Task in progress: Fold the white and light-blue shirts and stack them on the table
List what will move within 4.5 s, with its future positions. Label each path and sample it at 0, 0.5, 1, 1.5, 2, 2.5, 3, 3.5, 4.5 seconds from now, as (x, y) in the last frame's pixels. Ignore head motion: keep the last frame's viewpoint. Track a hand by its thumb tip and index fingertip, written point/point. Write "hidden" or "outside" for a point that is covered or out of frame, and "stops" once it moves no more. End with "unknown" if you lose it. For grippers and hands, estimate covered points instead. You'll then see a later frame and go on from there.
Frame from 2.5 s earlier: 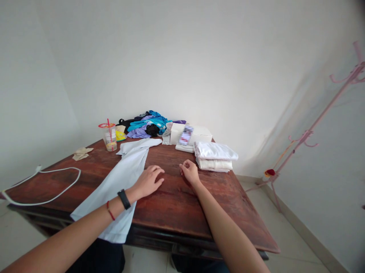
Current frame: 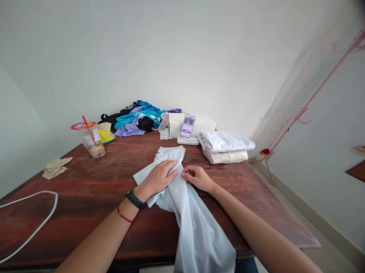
light-blue short-sleeved button shirt: (189, 206) (188, 210) (190, 211) (193, 215) (194, 216) (196, 218) (197, 218) (197, 220) (195, 222)
left hand: (178, 171)/(182, 163) (165, 165)/(162, 159) (162, 160)/(162, 153) (170, 160)/(169, 149) (174, 162)/(187, 161) (183, 169)/(191, 172) (182, 168)/(188, 172) (182, 168)/(188, 172) (182, 167)/(186, 169)
right hand: (181, 174)/(183, 177) (182, 171)/(184, 175) (183, 171)/(184, 176) (188, 164)/(186, 176) (189, 165)/(187, 179) (184, 173)/(179, 175) (184, 177)/(180, 176) (186, 179)/(182, 177) (189, 164)/(183, 176)

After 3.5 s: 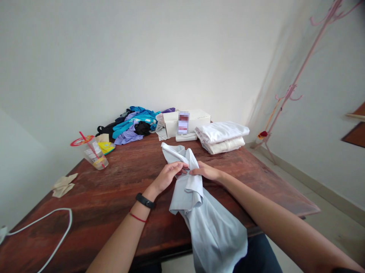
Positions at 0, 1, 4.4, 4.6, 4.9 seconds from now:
light-blue short-sleeved button shirt: (204, 208) (204, 210) (178, 200) (179, 199) (181, 198)
left hand: (183, 164)/(190, 167) (183, 163)/(188, 164) (134, 151)/(135, 148) (172, 173)/(176, 172) (177, 219)/(182, 190)
right hand: (190, 173)/(186, 172) (189, 159)/(186, 171) (196, 154)/(195, 156) (197, 156)/(195, 155) (202, 154)/(198, 152)

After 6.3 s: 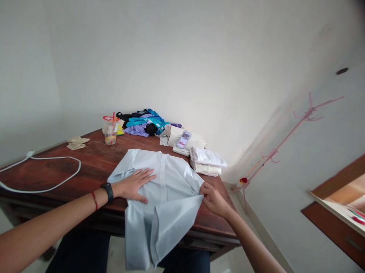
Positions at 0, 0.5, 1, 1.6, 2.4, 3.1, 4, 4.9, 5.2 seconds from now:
light-blue short-sleeved button shirt: (161, 199) (156, 198) (156, 198) (153, 201) (154, 195) (154, 193) (154, 196) (156, 191) (156, 186)
left hand: (146, 203)/(156, 177) (129, 197)/(139, 182) unknown
right hand: (205, 201)/(201, 203) (190, 205)/(184, 203) (194, 204)/(191, 200) (197, 201)/(197, 202) (180, 168)/(179, 163) (177, 169)/(182, 162) (177, 171)/(177, 164) (173, 169)/(173, 162) (182, 159)/(182, 154)

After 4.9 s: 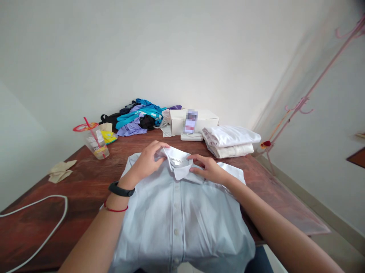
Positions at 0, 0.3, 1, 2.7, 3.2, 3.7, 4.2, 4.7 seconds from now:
light-blue short-sleeved button shirt: (178, 211) (176, 208) (179, 208) hidden (180, 204) stops
left hand: (163, 156)/(169, 149) (166, 151)/(165, 140) (178, 171)/(176, 158) (181, 169)/(178, 157) stops
right hand: (191, 169)/(187, 159) (199, 153)/(196, 145) (187, 175)/(185, 162) unknown

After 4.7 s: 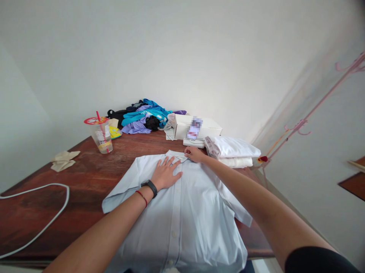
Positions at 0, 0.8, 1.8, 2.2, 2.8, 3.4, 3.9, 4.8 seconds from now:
light-blue short-sleeved button shirt: (176, 209) (174, 212) (171, 204) (169, 204) (171, 207) (171, 207) (171, 207) (173, 227)
left hand: (182, 173)/(180, 161) (181, 171)/(178, 157) (190, 153)/(189, 153) (189, 153)/(190, 153) (188, 152)/(185, 146) (190, 154)/(188, 150) (192, 183)/(189, 171) (215, 196)/(213, 187)
right hand: (186, 155)/(185, 154) (182, 163)/(185, 151) (196, 160)/(192, 156) (190, 161)/(186, 154) (188, 163)/(188, 153) (187, 163)/(186, 155) unknown

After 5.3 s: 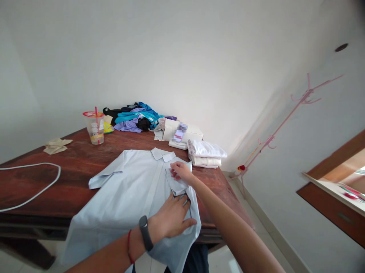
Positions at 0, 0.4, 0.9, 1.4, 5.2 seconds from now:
light-blue short-sleeved button shirt: (145, 199) (143, 193) (142, 189) (145, 189) (140, 192)
left hand: (198, 221)/(195, 205) (197, 217)/(193, 219) (191, 199)/(192, 181) (192, 204)/(196, 188) unknown
right hand: (170, 165)/(173, 169) (172, 171)/(170, 169) (190, 160)/(187, 161) (187, 165)/(185, 167) (157, 157)/(155, 156)

